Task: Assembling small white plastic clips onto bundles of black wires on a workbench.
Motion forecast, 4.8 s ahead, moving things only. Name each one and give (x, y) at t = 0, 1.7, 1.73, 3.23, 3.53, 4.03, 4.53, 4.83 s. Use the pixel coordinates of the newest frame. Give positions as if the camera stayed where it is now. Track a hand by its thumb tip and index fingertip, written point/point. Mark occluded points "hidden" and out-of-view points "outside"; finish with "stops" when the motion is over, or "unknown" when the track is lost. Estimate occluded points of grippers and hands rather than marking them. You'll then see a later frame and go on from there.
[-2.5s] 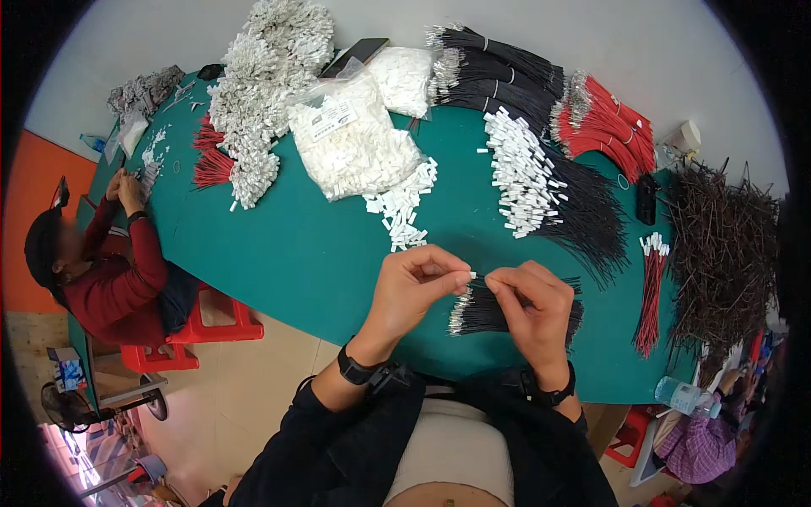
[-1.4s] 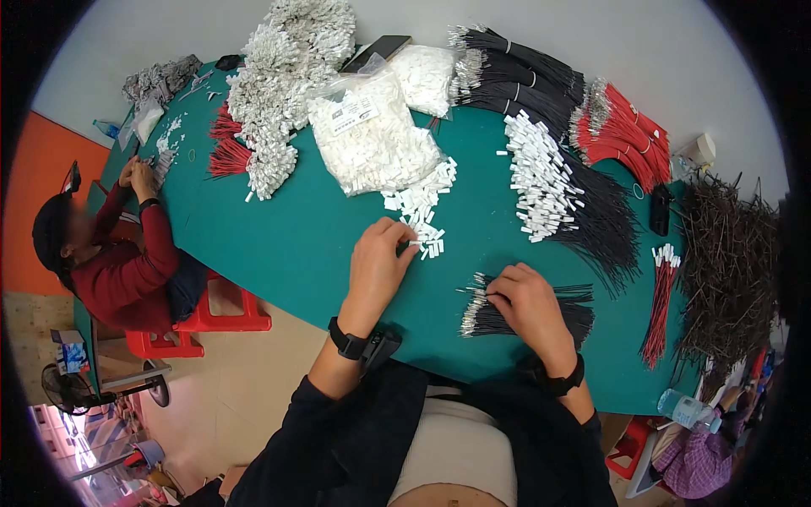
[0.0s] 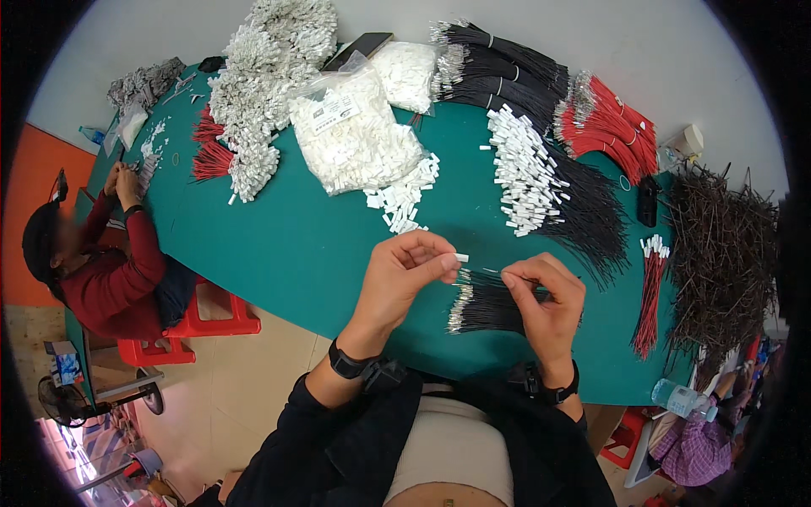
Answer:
small white plastic clip: (461, 257) (470, 281) (470, 281) hidden hidden hidden hidden hidden
small white plastic clip: hidden hidden hidden (425, 241) (440, 242) (461, 259) (467, 271) (469, 272)
left hand: (450, 256)/(452, 251) (462, 283)/(459, 278) (461, 283)/(459, 279) (424, 249)/(424, 235) (434, 251)/(434, 235) (453, 257)/(456, 246) (460, 266)/(461, 261) (460, 268)/(461, 265)
right hand: (504, 275)/(508, 270) (497, 288)/(498, 278) (496, 288)/(499, 279) (491, 295)/(494, 287) (490, 295)/(492, 290) (502, 284)/(505, 279) stops

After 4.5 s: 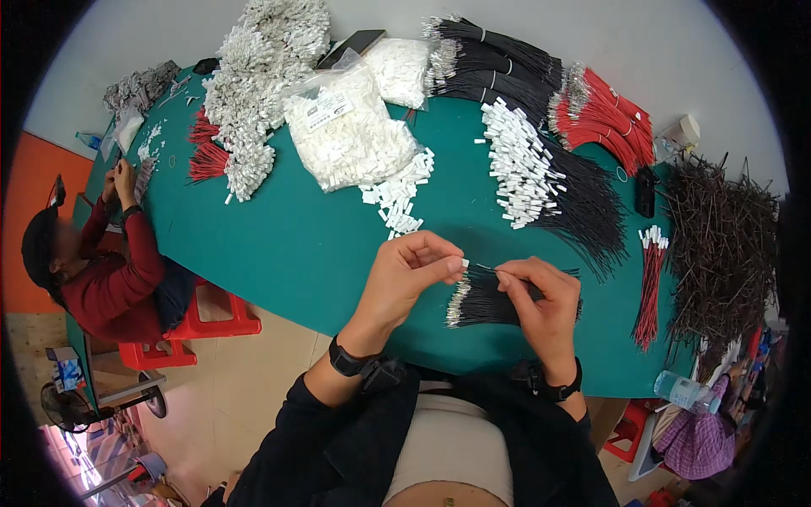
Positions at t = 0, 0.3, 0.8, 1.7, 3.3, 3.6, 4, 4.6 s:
thin black wire with metal terminal: (526, 281) (523, 284) (519, 287) (517, 288) (511, 294) hidden hidden hidden
left hand: (457, 259)/(458, 254) (456, 261)/(458, 258) (454, 264)/(456, 261) (454, 271)/(455, 269) (459, 277)/(459, 273) (422, 240)/(418, 232) (422, 223)/(422, 215) (447, 228)/(451, 221)
right hand: (501, 276)/(501, 268) (501, 278)/(503, 272) (498, 282)/(499, 276) (496, 286)/(496, 279) (486, 285)/(487, 278) (543, 226)/(547, 212) (488, 285)/(491, 280) (495, 286)/(498, 279)

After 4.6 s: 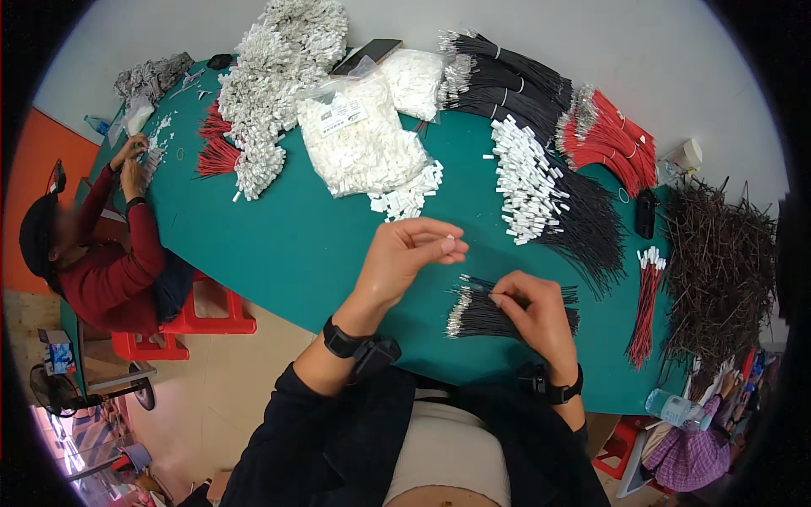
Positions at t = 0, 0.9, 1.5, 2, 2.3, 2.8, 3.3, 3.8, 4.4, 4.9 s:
small white plastic clip: (451, 238) (470, 263) (473, 269) (472, 269) (473, 270) (473, 271) (474, 270) (477, 274) (476, 277) (475, 281)
thin black wire with metal terminal: (520, 299) (527, 289) (532, 284) (532, 286) (532, 287) (531, 288) (531, 290) (527, 293) (524, 293) (521, 297)
left hand: (452, 241)/(456, 234) (457, 256)/(466, 253) (463, 263)/(466, 261) (461, 261)/(466, 262) (463, 262)/(465, 264) (463, 265)/(461, 267) (465, 264)/(466, 264) (467, 270)/(469, 266) (466, 272)/(468, 270) (465, 276)/(466, 275)
right hand: (495, 299)/(499, 292) (503, 284)/(504, 277) (507, 283)/(509, 276) stops

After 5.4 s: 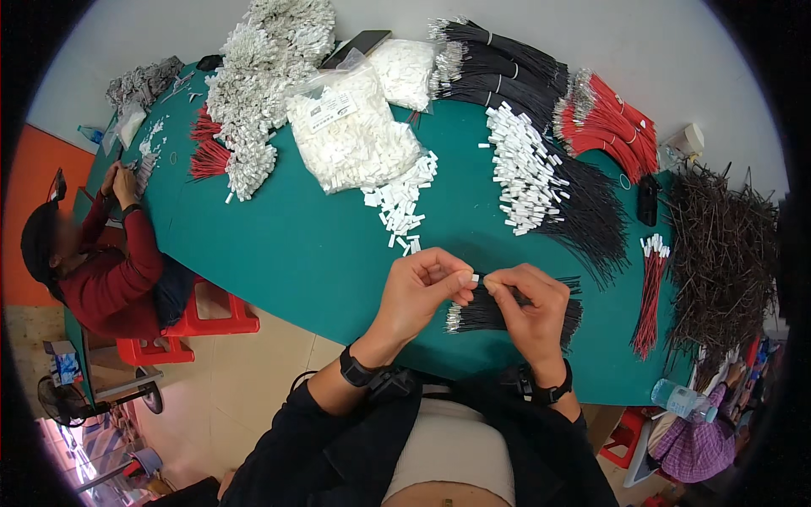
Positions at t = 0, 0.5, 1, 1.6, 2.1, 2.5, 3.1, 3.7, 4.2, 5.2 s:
small white plastic clip: hidden hidden (442, 225) (463, 259) (467, 264) (471, 269) (472, 271) (470, 270) (470, 271) (452, 281)
thin black wire with metal terminal: hidden hidden hidden (525, 281) (527, 282) (522, 286) (519, 288) (515, 291) (514, 290) (506, 296)
left hand: (465, 272)/(466, 271) (419, 221)/(419, 212) (444, 229)/(444, 220) (460, 261)/(466, 248) (463, 268)/(467, 256) (464, 270)/(466, 262) (465, 272)/(467, 266) (463, 271)/(464, 265) (462, 269)/(463, 265) (446, 278)/(449, 271)

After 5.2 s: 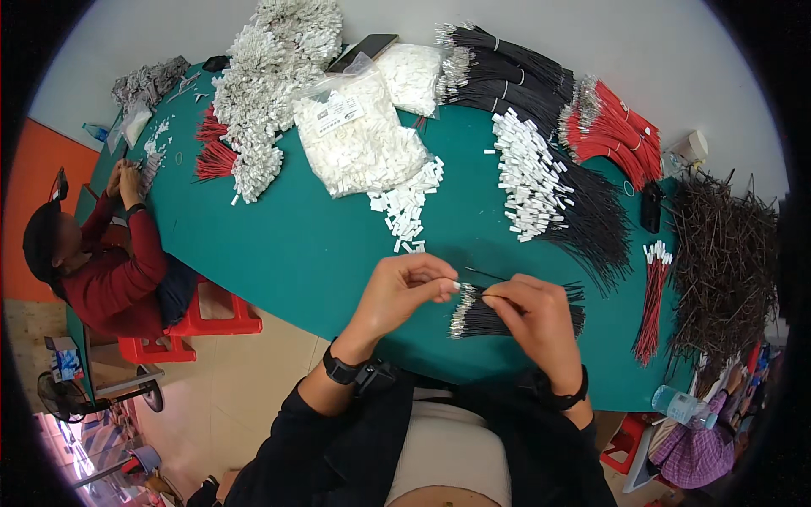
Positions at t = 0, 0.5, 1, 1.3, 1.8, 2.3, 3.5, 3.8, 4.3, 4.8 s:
thin black wire with metal terminal: (509, 281) (507, 282) (513, 284) (517, 285) (530, 287) (528, 289) (519, 297) (518, 298) hidden hidden
small white plastic clip: hidden hidden hidden hidden hidden hidden hidden hidden (423, 254) (442, 253)
left hand: (450, 283)/(453, 276) (418, 233)/(415, 224) (421, 229)/(424, 223) (434, 231)/(432, 223) (461, 272)/(469, 258) (463, 274)/(467, 263) (466, 281)/(467, 276) (466, 281)/(469, 276) (423, 260)/(422, 246) (441, 264)/(435, 252)
right hand: (492, 301)/(493, 296) (496, 285)/(499, 275) (493, 279)/(492, 276) (498, 276)/(504, 276) (506, 283)/(508, 275) (505, 282)/(509, 277) (493, 287)/(495, 280) (490, 286)/(491, 279) (502, 274)/(504, 267) (489, 281)/(493, 283)

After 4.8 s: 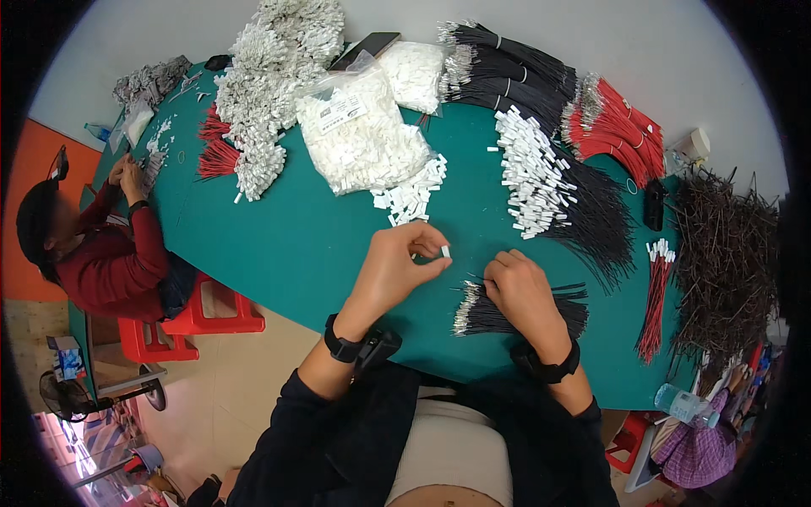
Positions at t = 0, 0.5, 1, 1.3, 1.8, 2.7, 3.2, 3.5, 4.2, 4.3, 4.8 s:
small white plastic clip: (445, 251) (457, 254) (456, 253) (464, 259) (465, 264) (473, 273) (476, 280) (474, 281) hidden hidden hidden
left hand: (443, 262)/(438, 250) (452, 252)/(447, 246) (451, 252)/(453, 243) (458, 258)/(458, 251) (458, 264)/(458, 255) (465, 272)/(465, 265) (467, 279)/(467, 273) (468, 281)/(467, 275) (422, 253)/(423, 233) (423, 256)/(425, 237) (423, 255)/(425, 242)
right hand: (492, 279)/(496, 281) (497, 283)/(499, 279) (499, 277)/(504, 271) (505, 278)/(509, 270) (506, 280)/(509, 274) (501, 284)/(503, 274) (497, 285)/(497, 278) (494, 287)/(492, 280) (497, 302)/(501, 287) (494, 305)/(498, 290) (493, 304)/(498, 298)

